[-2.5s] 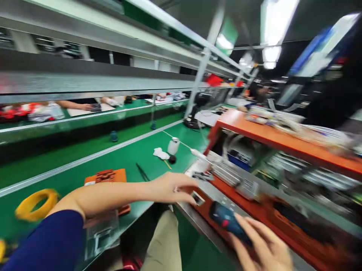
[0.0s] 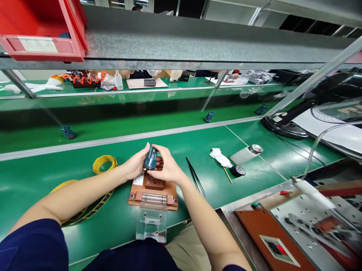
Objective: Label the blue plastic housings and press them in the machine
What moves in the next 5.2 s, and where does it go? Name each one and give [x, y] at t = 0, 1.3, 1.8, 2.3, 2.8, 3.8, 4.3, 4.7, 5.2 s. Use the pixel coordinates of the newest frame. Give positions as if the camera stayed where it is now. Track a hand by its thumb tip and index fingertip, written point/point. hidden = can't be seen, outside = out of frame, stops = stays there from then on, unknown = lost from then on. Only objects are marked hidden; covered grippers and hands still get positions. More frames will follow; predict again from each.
blue plastic housing: [150, 158] [156, 167] stops
black tweezers: [195, 176] [195, 176] [195, 176] [193, 171] [194, 163] [133, 163] [147, 163] [175, 151] [175, 152]
yellow roll of labels: [69, 199] [69, 199] [69, 199] [69, 199] [69, 199] [60, 204] [61, 203] [65, 200] [68, 199]
clear hinged jig lid: [152, 224] [152, 224] [155, 218] [155, 183] stops
left hand: [150, 143]/[157, 153] [136, 215]/[133, 221] [129, 219]/[144, 212] [149, 174]/[153, 175] [123, 165]/[122, 164] [101, 184]/[99, 182] [112, 169]/[114, 172] [123, 164]/[115, 158] [155, 207]/[157, 187]
right hand: [150, 171]/[152, 145] [156, 178]/[156, 155] [162, 178]/[154, 171] [192, 176]/[195, 170] [197, 177]/[198, 175] [120, 170]/[123, 166] [133, 167]/[135, 167] [165, 156]/[167, 158] [165, 158]/[166, 160]

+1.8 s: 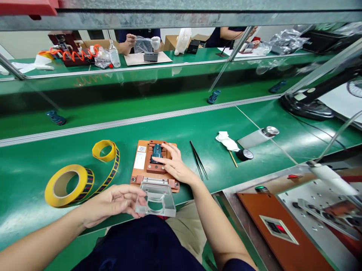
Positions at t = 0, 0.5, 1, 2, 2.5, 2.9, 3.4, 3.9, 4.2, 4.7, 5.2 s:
black tweezers: [199, 160] [197, 155] [198, 147] [130, 148] [147, 148] [178, 134] stops
clear hinged jig lid: [156, 201] [156, 168] stops
left hand: [128, 204]/[144, 196] [149, 159]/[154, 160] [122, 150]/[122, 149] [99, 169]/[98, 168] [109, 155]/[113, 157] [123, 149]/[115, 143] [156, 190]/[158, 171] [156, 186]/[159, 170] stops
right hand: [163, 163]/[155, 156] [195, 159]/[199, 154] [201, 161]/[202, 159] [116, 155]/[121, 152] [131, 153]/[133, 152] [166, 140]/[169, 142] [166, 143]/[167, 144] stops

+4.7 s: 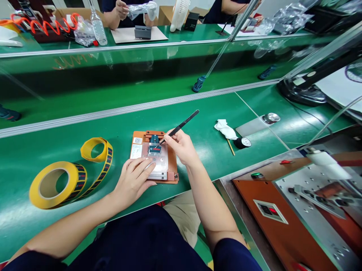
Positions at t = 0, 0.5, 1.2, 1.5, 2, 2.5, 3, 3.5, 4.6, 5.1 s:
blue plastic housing: [154, 145] [154, 145] [154, 145] [154, 145] [154, 145] [154, 145] [154, 145] [154, 145] [179, 160] [165, 162]
black tweezers: [178, 128] [177, 128] [174, 127] [203, 124] [188, 142] [194, 145] stops
clear hinged jig lid: [156, 161] [156, 161] [156, 161] [156, 162] [153, 198] stops
left hand: [153, 180]/[156, 164] [156, 180]/[157, 162] [159, 182]/[160, 154] [163, 173]/[156, 144] [149, 213]/[158, 216] [150, 215]/[158, 210] [150, 216]/[156, 210] [149, 186]/[156, 179] [185, 148]/[182, 138] [175, 141]/[170, 150]
right hand: [165, 136]/[166, 136] [164, 136]/[165, 136] [162, 135]/[162, 136] [189, 126]/[187, 124] [192, 149]/[193, 141] [162, 159]/[153, 154] [161, 158]/[152, 153] [149, 155]/[159, 146] [189, 155]/[177, 161] [171, 163]/[163, 170]

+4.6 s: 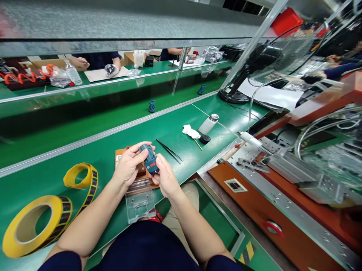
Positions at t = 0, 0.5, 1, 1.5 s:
blue plastic housing: [149, 160] [140, 164] [141, 160] [153, 153]
left hand: [150, 149]/[151, 144] [145, 148]/[143, 155] [142, 143]/[141, 150] [151, 151]/[147, 137]
right hand: [156, 154]/[152, 163] [146, 164]/[143, 174] [141, 173]/[141, 161] [152, 168]/[157, 148]

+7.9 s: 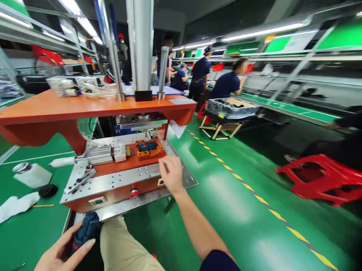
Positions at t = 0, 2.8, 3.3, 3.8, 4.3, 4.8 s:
left hand: [90, 239]/[82, 223] outside unknown
right hand: [159, 162]/[157, 160] outside unknown

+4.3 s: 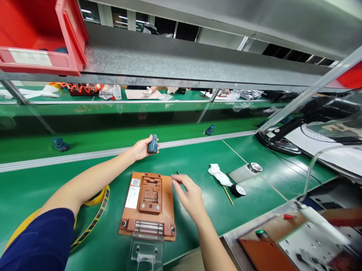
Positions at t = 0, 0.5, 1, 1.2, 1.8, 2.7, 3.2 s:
blue plastic housing: [153, 144] [155, 184] [152, 188] stops
black tweezers: [179, 175] [179, 175] [179, 175] [179, 175] [189, 191] [205, 181] [146, 172]
yellow roll of labels: [28, 227] [28, 227] [28, 227] [28, 227] [28, 227] [67, 226] [43, 230]
clear hinged jig lid: [147, 253] [147, 253] [145, 262] [154, 234] [151, 208] stops
left hand: [154, 135]/[158, 140] [136, 179]/[137, 175] outside/[134, 267] [124, 240]/[139, 225] [101, 203]/[109, 187] [123, 169]/[123, 164] [107, 184]/[106, 180]
right hand: [174, 182]/[172, 177] [153, 197]/[153, 171] [150, 203]/[151, 176] [172, 191]/[173, 180] [191, 199]/[194, 192] [201, 191]/[199, 185] [134, 176]/[138, 169]

